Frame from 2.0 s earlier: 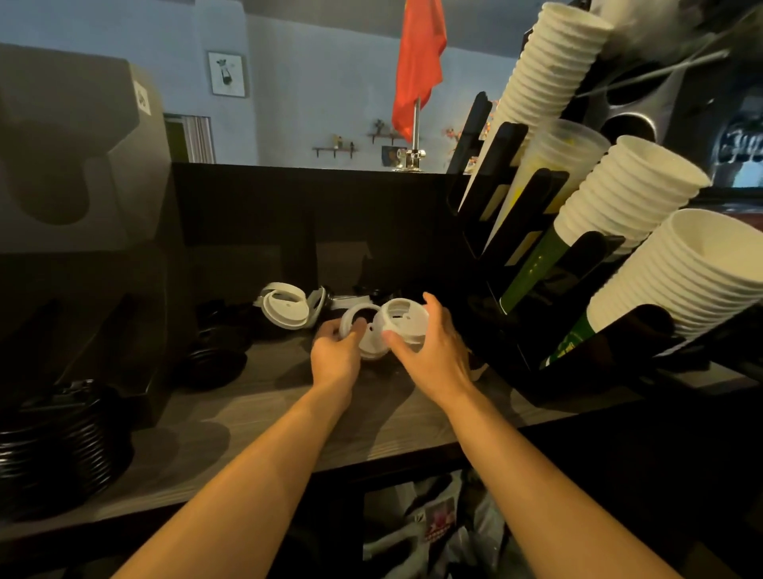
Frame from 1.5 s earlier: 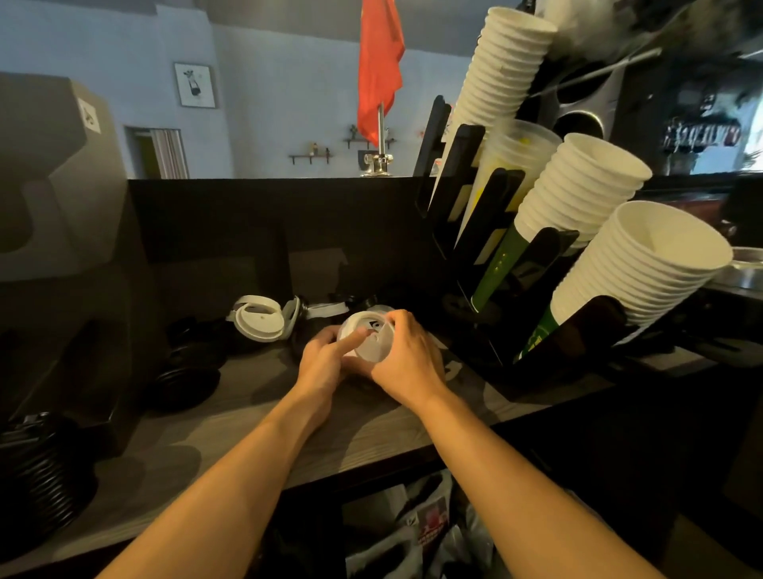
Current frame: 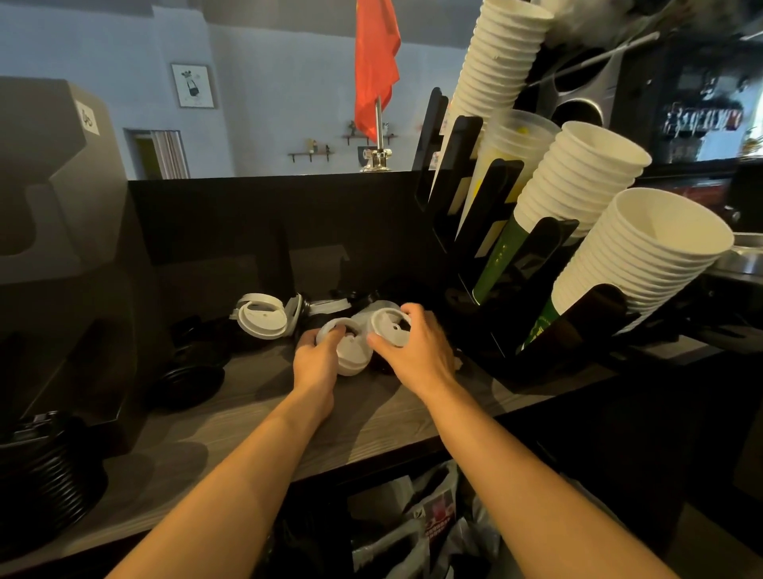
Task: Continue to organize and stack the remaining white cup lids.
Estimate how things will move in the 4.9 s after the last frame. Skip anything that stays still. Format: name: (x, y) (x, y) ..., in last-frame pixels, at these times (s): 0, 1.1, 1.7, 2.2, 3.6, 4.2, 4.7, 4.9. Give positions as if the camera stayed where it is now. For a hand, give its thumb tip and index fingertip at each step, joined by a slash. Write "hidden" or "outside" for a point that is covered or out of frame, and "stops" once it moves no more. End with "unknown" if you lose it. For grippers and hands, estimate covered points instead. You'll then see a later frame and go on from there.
small stack of white cup lids: (345, 347) (345, 333) (333, 338) (324, 332) (342, 329) (351, 326) (366, 320) (366, 323)
white cup lid: hidden (378, 322) (369, 330) (358, 308) (346, 318) (356, 320) (369, 315) (368, 319)
left hand: (341, 323)/(336, 327) (345, 323)/(336, 320) (328, 325)/(315, 327) (324, 324)/(305, 327) (321, 307)/(331, 313) (324, 321)/(352, 317) (336, 325)/(355, 319) (354, 316)/(369, 317)
right hand: (369, 336)/(401, 308) (388, 311)/(395, 291) (369, 347)/(379, 320) (373, 313)/(378, 320) (347, 320)/(367, 291) (332, 340)/(372, 290) (334, 329)/(383, 304) (339, 339)/(381, 304)

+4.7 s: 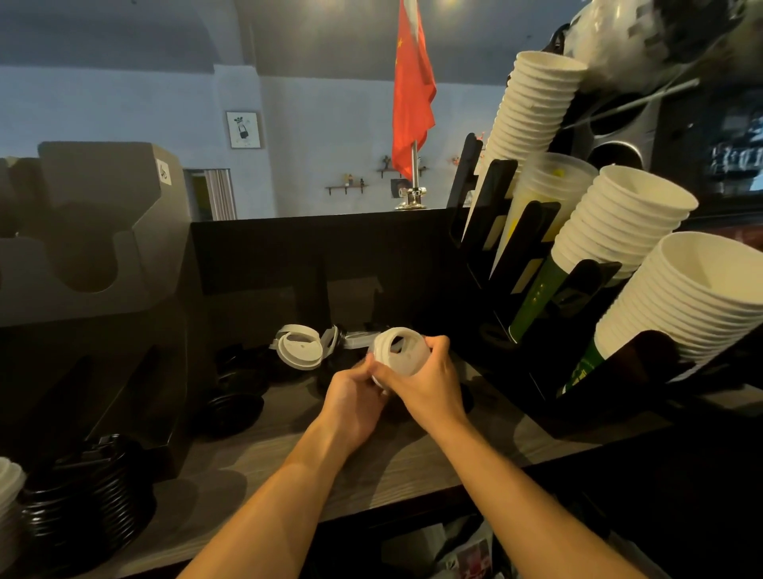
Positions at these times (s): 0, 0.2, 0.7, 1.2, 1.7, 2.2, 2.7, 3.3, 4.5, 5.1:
small stack of white cup lids: (399, 356) (399, 359) (392, 360) (395, 360) (394, 359) (366, 361) (370, 362) (351, 359) (369, 354) (363, 356)
white cup lid: hidden hidden hidden hidden hidden (413, 346) (406, 354) (385, 334) (370, 350) (364, 352)
left hand: (370, 360)/(388, 354) (388, 352)/(403, 353) (386, 352)/(393, 350) (391, 357)/(391, 357) (393, 357)/(387, 357) (368, 353)/(353, 355) (370, 353)/(357, 354) (347, 340)/(337, 350) (356, 338)/(358, 342) (368, 352)/(354, 345)
right hand: (368, 364)/(417, 340) (373, 374)/(415, 340) (398, 356)/(410, 336) (416, 339)/(415, 329) (417, 342)/(410, 333) (413, 365)/(413, 341) (406, 380)/(409, 351) (396, 345)/(403, 313) (387, 350)/(389, 326) (380, 354)/(384, 331)

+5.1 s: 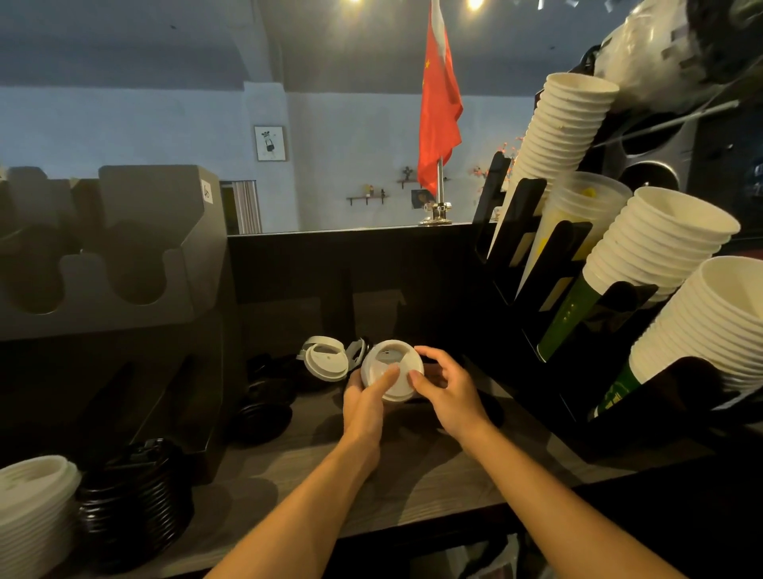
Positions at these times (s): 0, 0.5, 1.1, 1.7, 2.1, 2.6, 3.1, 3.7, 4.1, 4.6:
small stack of white cup lids: (392, 370) (298, 375) (299, 378) (303, 378) (302, 379) (309, 378) (329, 388) (334, 391) (336, 390) (338, 406)
white cup lid: hidden (350, 348) (347, 349) (348, 352) (347, 352) (360, 357) (334, 379) (336, 385) (338, 383) (339, 400)
left hand: (397, 367)/(383, 360) (297, 367)/(267, 371) (294, 365)/(271, 372) (293, 363)/(275, 369) (282, 362)/(271, 371) (293, 359)/(287, 365) (310, 353)/(316, 363) (330, 364)/(327, 364) (311, 369)/(334, 371) (338, 365)/(341, 369)
right hand: (409, 370)/(413, 346) (331, 385)/(331, 351) (314, 388)/(326, 356) (310, 391)/(328, 357) (311, 388)/(329, 366) (351, 380)/(382, 328) (335, 405)/(345, 349) (330, 404)/(340, 344) (321, 405)/(341, 347) (330, 415)/(330, 358)

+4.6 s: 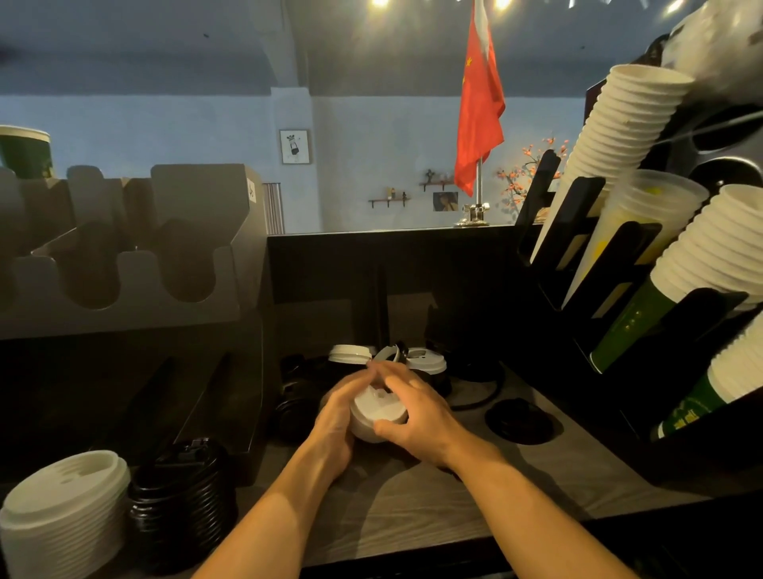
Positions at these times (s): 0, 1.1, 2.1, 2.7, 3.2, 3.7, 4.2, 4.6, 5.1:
small stack of white cup lids: (378, 412) (381, 388) (365, 382) (383, 375) (381, 379) (383, 377) (373, 394) (298, 399) (140, 411)
white cup lid: (426, 361) (416, 360) (411, 361) (391, 369) (383, 372) (385, 373) hidden hidden hidden
left hand: (379, 369)/(379, 373) (356, 366)/(356, 375) (355, 376)/(344, 375) (376, 370)/(370, 364) (370, 374)/(372, 368) (369, 376)/(370, 372) (355, 386)/(365, 389) (261, 393)/(273, 398) outside/(47, 420)
right hand: (370, 421)/(369, 361) (428, 379)/(422, 349) (402, 378)/(424, 378) (369, 392)/(399, 341) (393, 361)/(393, 342) (396, 364)/(401, 353) (404, 377)/(407, 378) (259, 494)/(311, 364) (25, 504)/(132, 383)

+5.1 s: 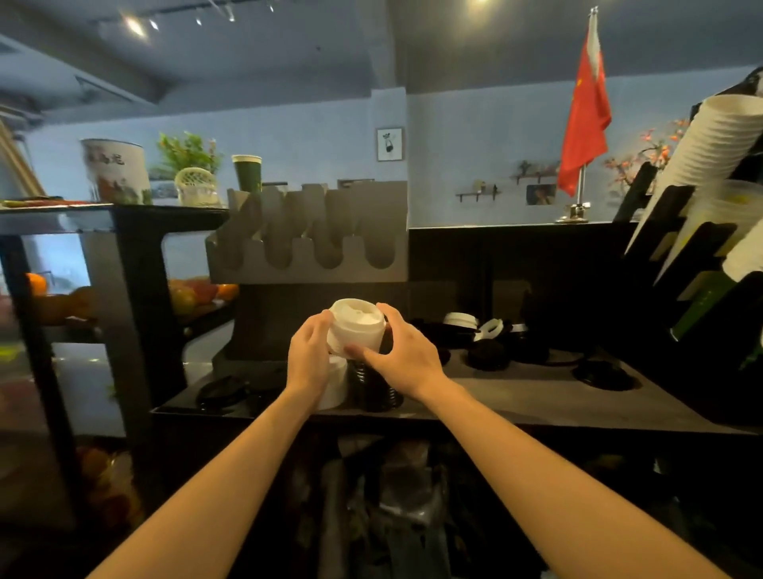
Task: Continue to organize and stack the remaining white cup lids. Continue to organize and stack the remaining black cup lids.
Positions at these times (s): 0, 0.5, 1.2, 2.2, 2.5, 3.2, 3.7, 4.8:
small stack of white cup lids: (356, 327) (317, 336) (323, 345) stops
small stack of black cup lids: (488, 355) (488, 355) (488, 355) (488, 355) (488, 355) (513, 357) (523, 356) (502, 351)
black cup lid: (603, 375) (603, 375) (603, 375) (603, 375) (603, 375) (574, 371) (565, 363) (524, 337)
left hand: (323, 311)/(338, 316) (293, 324)/(296, 327) (301, 334)/(301, 329) (482, 332)/(486, 331) (526, 369)/(512, 354) (525, 368)/(509, 341) (538, 371)/(511, 331) (488, 345)/(489, 335)
right hand: (348, 345)/(374, 303) (313, 355)/(331, 312) (314, 362)/(331, 329) (508, 343)/(516, 324) (556, 379)/(569, 358) (565, 369)/(580, 362) (551, 366)/(580, 338) (521, 350)/(537, 317)

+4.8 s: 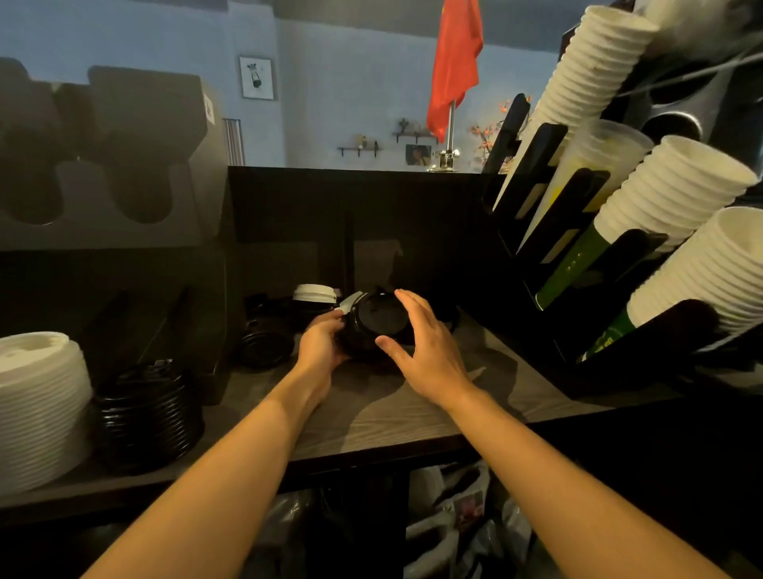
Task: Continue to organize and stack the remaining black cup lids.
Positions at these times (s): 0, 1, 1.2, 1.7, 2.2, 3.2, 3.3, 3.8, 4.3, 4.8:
small stack of black cup lids: (361, 332) (378, 344) (379, 330) (343, 329) (350, 328) (369, 336) (372, 336) (376, 338) (358, 329) (346, 324)
black cup lid: (383, 316) (382, 339) (381, 328) hidden hidden hidden hidden hidden hidden hidden
black cup lid: hidden hidden hidden (390, 352) (380, 334) (372, 333) (373, 333) (378, 336) hidden hidden
left hand: (340, 328)/(344, 313) (376, 337)/(377, 318) (371, 330)/(362, 315) (327, 315)/(320, 307) (334, 315)/(334, 306) (365, 328)/(356, 311) (368, 329)/(360, 314) (376, 322)/(371, 318) (353, 308)/(344, 310) (339, 306)/(322, 303)
right hand: (378, 335)/(398, 288) (390, 335)/(395, 306) (417, 312)/(417, 298) (375, 360)/(385, 330) (362, 360)/(378, 300) (390, 327)/(391, 309) (393, 327)/(392, 308) (397, 330)/(397, 318) (399, 318)/(399, 309) (380, 329)/(383, 288)

